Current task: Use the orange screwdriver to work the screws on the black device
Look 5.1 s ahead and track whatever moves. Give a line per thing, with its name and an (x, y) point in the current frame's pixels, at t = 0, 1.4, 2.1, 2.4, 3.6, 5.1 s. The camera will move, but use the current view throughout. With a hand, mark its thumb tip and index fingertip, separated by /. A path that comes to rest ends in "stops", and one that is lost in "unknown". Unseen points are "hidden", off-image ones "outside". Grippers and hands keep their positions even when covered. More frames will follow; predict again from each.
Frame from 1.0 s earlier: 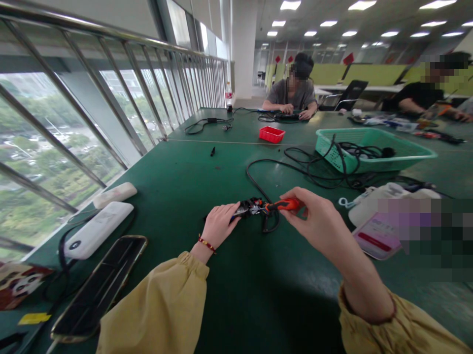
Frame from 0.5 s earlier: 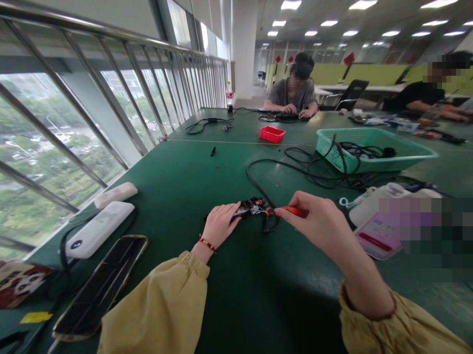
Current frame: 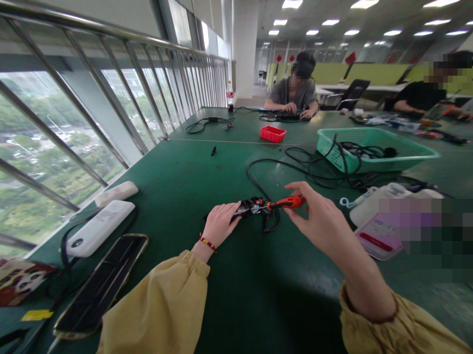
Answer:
black corded device: (239, 211) (239, 211) (238, 210) (238, 211) (238, 210) (244, 202)
left hand: (240, 216)/(241, 204) (239, 216)/(241, 204) (240, 215)/(241, 204) (240, 216)/(240, 203) (240, 215)/(241, 204) (244, 207)/(246, 195)
right hand: (288, 210)/(286, 192) (284, 213)/(289, 212) (295, 197)/(298, 194) (290, 197)/(293, 194) (294, 203)/(295, 191) (290, 189)/(302, 200)

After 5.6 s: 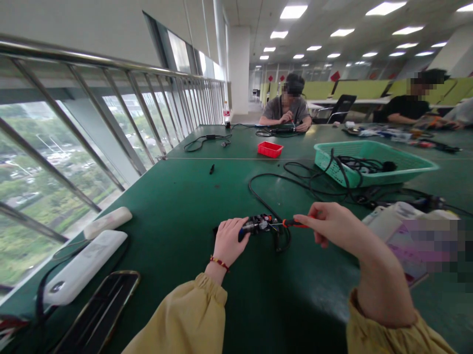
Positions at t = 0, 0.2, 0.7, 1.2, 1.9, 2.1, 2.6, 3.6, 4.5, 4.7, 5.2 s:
right hand: (297, 218)/(309, 227) (305, 222)/(307, 218) (299, 216)/(310, 227) (299, 219)/(307, 226) (298, 217)/(307, 229) (302, 221)/(302, 220) (295, 218)/(305, 231) (298, 214)/(303, 205) (296, 219)/(302, 220) (294, 219)/(302, 221) (297, 219)/(296, 216)

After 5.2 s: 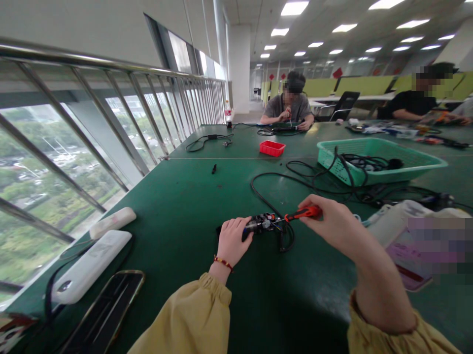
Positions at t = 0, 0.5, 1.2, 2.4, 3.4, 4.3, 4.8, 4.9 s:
orange screwdriver: (296, 215) (295, 223) (295, 223) (295, 218) (294, 213) (294, 241) (292, 244) (292, 244)
black corded device: (249, 225) (249, 225) (249, 225) (249, 225) (249, 225) (212, 233) (142, 238) (144, 239)
left hand: (250, 232)/(252, 220) (250, 232)/(252, 219) (250, 232)/(252, 220) (250, 232)/(252, 219) (250, 232)/(252, 219) (219, 236)/(213, 235) (143, 238)/(141, 232) (145, 239)/(143, 232)
right hand: (301, 218)/(301, 215) (295, 216)/(309, 230) (296, 217)/(305, 225) (295, 213)/(305, 221) (293, 206)/(301, 211) (296, 242)/(288, 237) (293, 245)/(286, 242) (292, 245)/(286, 242)

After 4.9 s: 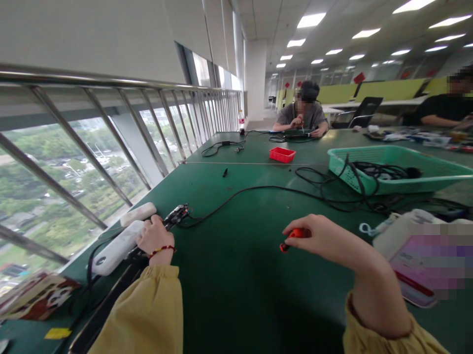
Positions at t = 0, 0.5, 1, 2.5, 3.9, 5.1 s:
orange screwdriver: (289, 241) (287, 246) (290, 241) (295, 260) (280, 270) (280, 270)
black corded device: (163, 228) (168, 228) (197, 212) (255, 220) (250, 218) (249, 218)
left hand: (163, 229)/(162, 223) (167, 226)/(168, 221) (196, 213)/(199, 206) (200, 248)/(208, 240) (259, 225)/(262, 224) (252, 241)/(258, 239)
right hand: (288, 241)/(284, 240) (289, 244)/(284, 243) (292, 242)/(287, 240) (291, 258)/(286, 257) (272, 273)/(265, 268) (273, 272)/(265, 268)

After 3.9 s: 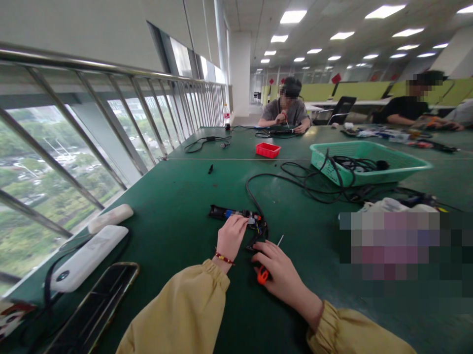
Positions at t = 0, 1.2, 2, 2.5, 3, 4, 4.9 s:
orange screwdriver: (268, 265) (267, 265) (267, 264) (270, 262) (284, 225) (272, 220) (267, 207)
left hand: (246, 222)/(249, 221) (239, 239)/(245, 237) (253, 222)/(254, 222) (250, 226)/(256, 223) (244, 224)/(241, 211) stops
right hand: (260, 269)/(253, 265) (260, 268)/(252, 265) (259, 269)/(252, 264) (260, 265)/(254, 262) (281, 217)/(284, 220) (272, 214)/(276, 221) (272, 209)/(271, 194)

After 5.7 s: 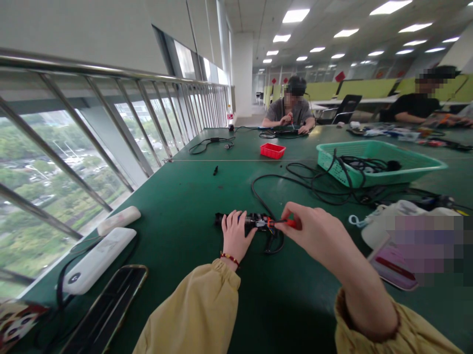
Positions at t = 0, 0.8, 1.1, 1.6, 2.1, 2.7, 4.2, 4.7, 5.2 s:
right hand: (282, 225)/(287, 225) (281, 217)/(287, 214) (278, 220)/(292, 224) (282, 221)/(280, 217) (279, 222)/(284, 221) (282, 213)/(282, 208) (274, 217)/(277, 216) (279, 218)/(280, 209) (289, 219)/(283, 207)

